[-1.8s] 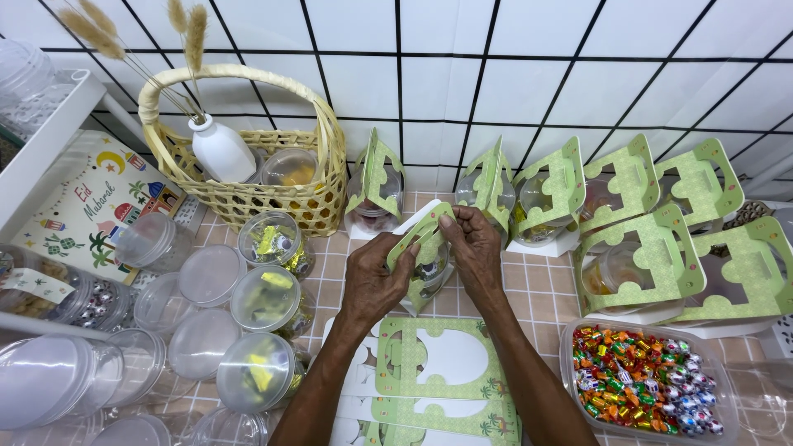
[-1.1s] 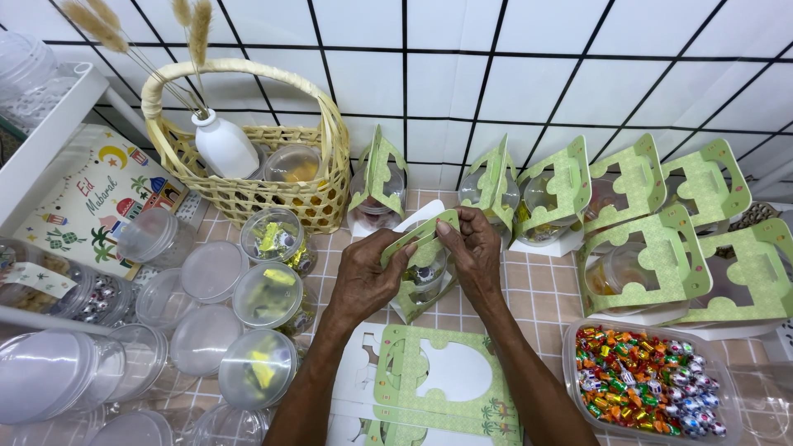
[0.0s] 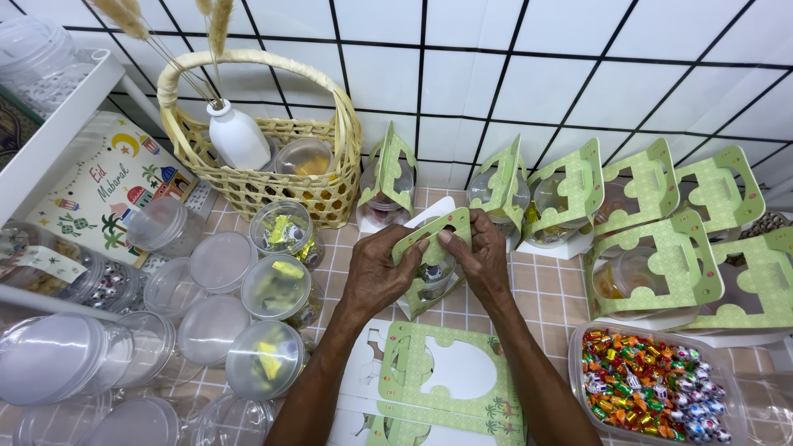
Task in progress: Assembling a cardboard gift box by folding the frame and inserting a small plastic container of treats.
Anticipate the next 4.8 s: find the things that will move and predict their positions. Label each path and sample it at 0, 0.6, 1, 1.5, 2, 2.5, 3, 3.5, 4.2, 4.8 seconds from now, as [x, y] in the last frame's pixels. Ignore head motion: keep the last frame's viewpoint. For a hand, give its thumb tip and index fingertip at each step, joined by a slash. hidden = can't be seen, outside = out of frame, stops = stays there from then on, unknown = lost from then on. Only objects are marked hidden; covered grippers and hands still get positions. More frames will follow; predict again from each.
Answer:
left hand: [424, 239]/[429, 240] [424, 235]/[428, 239] [424, 233]/[430, 235] [423, 233]/[428, 236] [423, 234]/[428, 238] [422, 236]/[428, 239] [424, 236]/[428, 241] [432, 236]/[431, 237] [407, 220]/[423, 227] [397, 216]/[419, 222]
right hand: [439, 233]/[447, 222] [435, 236]/[452, 215] [440, 233]/[470, 206] [436, 234]/[449, 231] [435, 233]/[464, 210] [434, 233]/[453, 220] [431, 234]/[444, 225] [433, 231]/[444, 225] [433, 236]/[445, 228] [440, 240]/[451, 235]

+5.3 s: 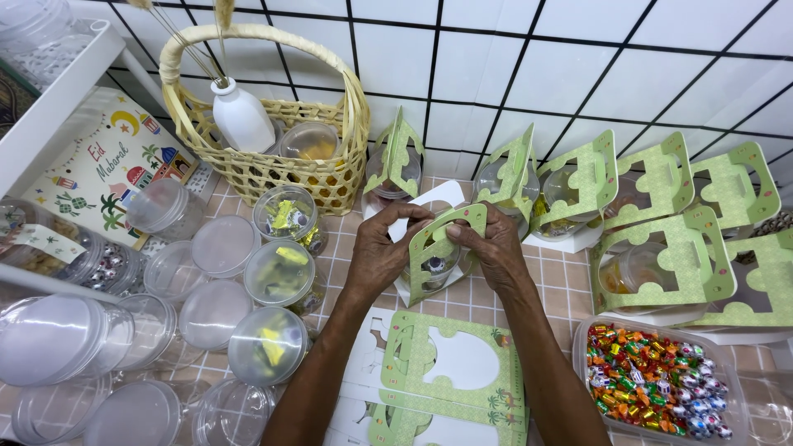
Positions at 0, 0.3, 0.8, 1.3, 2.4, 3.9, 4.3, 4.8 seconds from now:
left hand: [430, 222]/[428, 212] [435, 227]/[428, 212] [415, 212]/[405, 177] [423, 216]/[427, 199] [420, 215]/[428, 200] [418, 213]/[423, 191] [407, 205]/[419, 188] [421, 217]/[420, 191]
right hand: [447, 225]/[457, 220] [445, 225]/[455, 219] [442, 222]/[453, 218] [442, 221]/[454, 216] [438, 221]/[452, 217] [439, 220]/[451, 216] [434, 223]/[447, 218] [431, 224]/[444, 218]

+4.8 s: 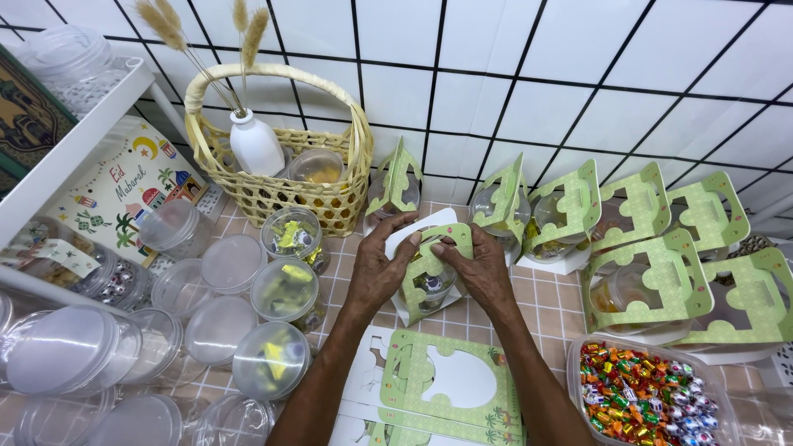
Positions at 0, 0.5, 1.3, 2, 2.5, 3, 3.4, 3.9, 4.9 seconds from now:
left hand: [420, 236]/[420, 213] [395, 235]/[387, 187] [404, 229]/[406, 219] [418, 238]/[417, 231] [425, 242]/[424, 238] [424, 237]/[430, 241] [427, 239]/[426, 236] [431, 237]/[429, 241] [434, 239]/[433, 239]

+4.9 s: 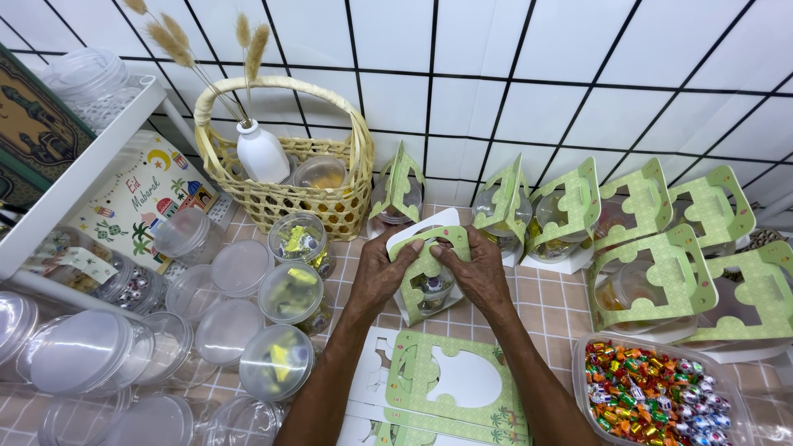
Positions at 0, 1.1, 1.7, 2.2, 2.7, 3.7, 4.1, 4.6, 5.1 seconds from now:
left hand: [432, 240]/[432, 240] [431, 239]/[434, 240] [414, 247]/[416, 220] [417, 236]/[421, 231] [420, 232]/[418, 228] [404, 220]/[408, 223] [402, 218]/[407, 222] [423, 233]/[422, 237] [432, 238]/[436, 240]
right hand: [432, 248]/[441, 237] [430, 248]/[438, 237] [438, 258]/[443, 245] [430, 273]/[426, 231] [426, 276]/[419, 237] [422, 282]/[411, 234] [429, 267]/[431, 245] [430, 247]/[443, 232] [433, 247]/[449, 230]

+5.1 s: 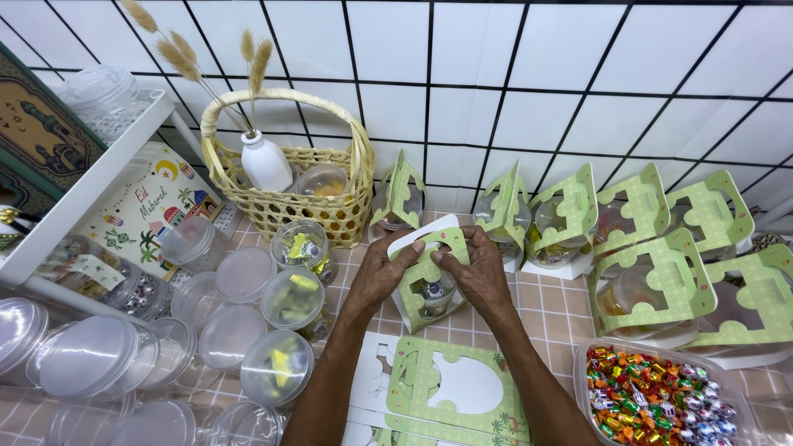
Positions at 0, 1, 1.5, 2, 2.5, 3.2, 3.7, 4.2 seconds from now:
left hand: [430, 243]/[434, 244] [424, 237]/[430, 245] [425, 239]/[427, 247] [418, 249]/[417, 253] [424, 239]/[422, 248] [420, 247]/[418, 251] [417, 250]/[417, 251] [413, 262]/[418, 254]
right hand: [432, 252]/[448, 235] [432, 251]/[447, 224] [436, 251]/[457, 221] [435, 252]/[456, 221] [434, 251]/[457, 219] [436, 253]/[459, 214] [439, 255]/[463, 216] [450, 251]/[475, 222]

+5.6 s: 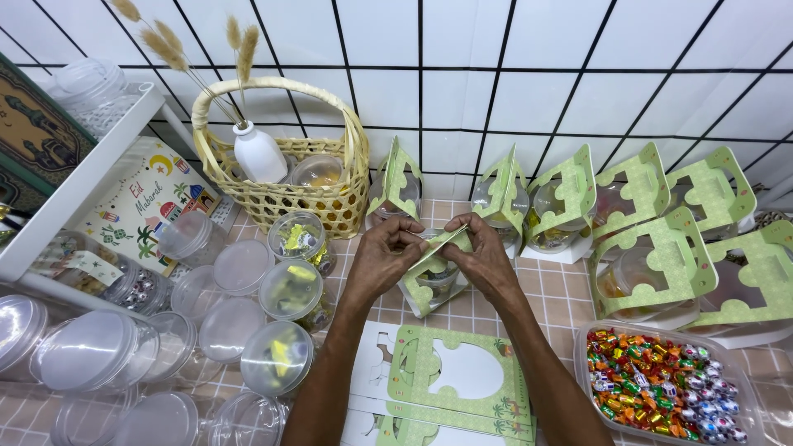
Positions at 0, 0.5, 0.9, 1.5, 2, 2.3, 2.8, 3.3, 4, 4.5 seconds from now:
left hand: [425, 249]/[424, 231] [431, 243]/[429, 242] [408, 227]/[409, 233] [414, 230]/[412, 223] [425, 227]/[417, 208] [387, 244]/[395, 232] [403, 243]/[420, 239] [410, 243]/[432, 232] [417, 277]/[417, 219] [459, 279]/[414, 217]
right hand: [437, 252]/[445, 231] [460, 241]/[457, 213] [460, 231]/[458, 216] [472, 261]/[464, 246] [477, 257]/[467, 247] [475, 258]/[465, 243] [477, 258]/[466, 246] [479, 257]/[471, 251] [468, 263]/[454, 241] [469, 262]/[468, 236]

